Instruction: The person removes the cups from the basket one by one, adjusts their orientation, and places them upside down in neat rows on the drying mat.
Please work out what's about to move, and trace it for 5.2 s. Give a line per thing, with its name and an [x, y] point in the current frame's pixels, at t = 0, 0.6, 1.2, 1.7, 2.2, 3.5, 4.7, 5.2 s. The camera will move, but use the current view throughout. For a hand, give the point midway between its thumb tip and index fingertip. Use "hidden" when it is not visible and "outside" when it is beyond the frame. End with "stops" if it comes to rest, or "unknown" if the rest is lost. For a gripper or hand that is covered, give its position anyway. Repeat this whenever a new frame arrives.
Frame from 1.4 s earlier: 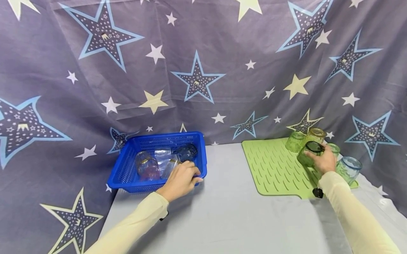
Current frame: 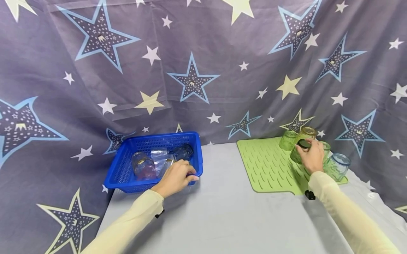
pink glass cup: [146, 171] [146, 171] [146, 171] [146, 171] hidden [147, 170] [137, 168] [139, 161]
left hand: [192, 175] [189, 176] [182, 173] [174, 169] [154, 166] [134, 174] [121, 164] [126, 162]
right hand: [295, 142] [259, 148] [223, 163] [198, 172] [194, 174] stops

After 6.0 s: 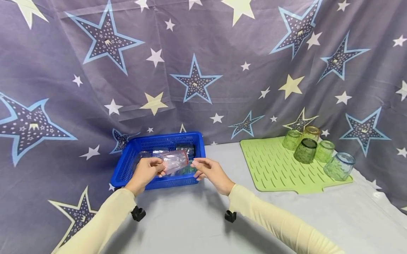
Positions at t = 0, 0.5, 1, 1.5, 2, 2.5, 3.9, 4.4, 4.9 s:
pink glass cup: [175, 162] [187, 163] [200, 159] [209, 158] [226, 157] [239, 159] [299, 168] [312, 169] [316, 169]
left hand: [161, 164] [175, 166] [187, 170] [197, 173] stops
right hand: [188, 161] [191, 160] [202, 155] [211, 153] [225, 150] [237, 151] [298, 158] [309, 159] [313, 158]

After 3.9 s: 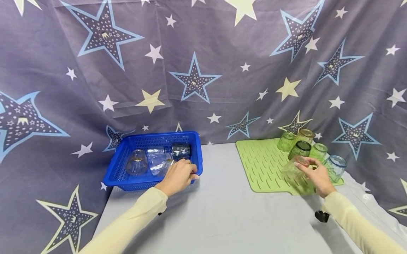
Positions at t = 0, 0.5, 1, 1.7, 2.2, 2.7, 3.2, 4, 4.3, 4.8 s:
pink glass cup: [295, 170] [308, 171] [311, 170] stops
left hand: [193, 174] [193, 174] [193, 174] [193, 174] [193, 174] [192, 175] [183, 170] [165, 161] [154, 156] [138, 151]
right hand: [294, 160] [304, 161] [308, 160] [307, 160] [304, 161] [291, 157] [267, 158] [219, 170] [202, 172] [193, 173]

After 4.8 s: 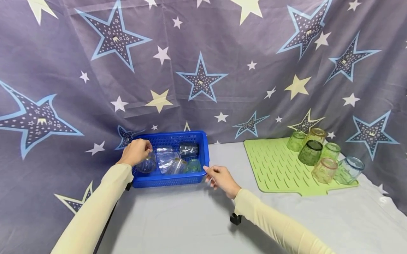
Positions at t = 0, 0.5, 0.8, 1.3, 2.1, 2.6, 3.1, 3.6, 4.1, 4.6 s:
pale amber glass cup: [146, 164] [148, 161] [148, 160] [149, 157] [147, 156] [145, 152] [160, 148] [185, 152] [198, 155] [211, 154]
left hand: [147, 150] [142, 158] [139, 158] [137, 154] [132, 151] [130, 151] [146, 150] [171, 155] [185, 159] [196, 167]
right hand: [200, 171] [200, 172] [200, 171] [200, 171] [200, 171] [201, 171] [201, 170] [202, 161] [203, 154] [215, 150]

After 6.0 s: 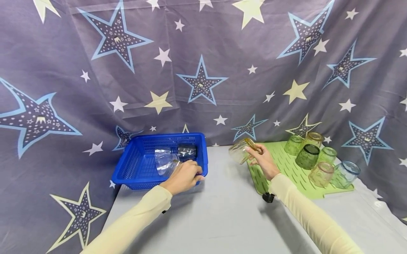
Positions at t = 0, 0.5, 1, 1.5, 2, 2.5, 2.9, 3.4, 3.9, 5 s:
pale amber glass cup: [243, 151] [255, 149] [262, 148] [266, 148] [272, 146] [276, 146] [277, 145] stops
right hand: [243, 146] [253, 144] [262, 142] [267, 141] [272, 140] [276, 140] [277, 140] [277, 140] [277, 141] [266, 144]

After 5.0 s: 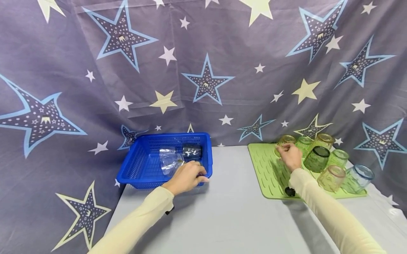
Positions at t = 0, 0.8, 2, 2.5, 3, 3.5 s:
left hand: [203, 177] [198, 173] [161, 155] [154, 154] [155, 151] [159, 151]
right hand: [272, 145] [228, 162] [205, 172] stops

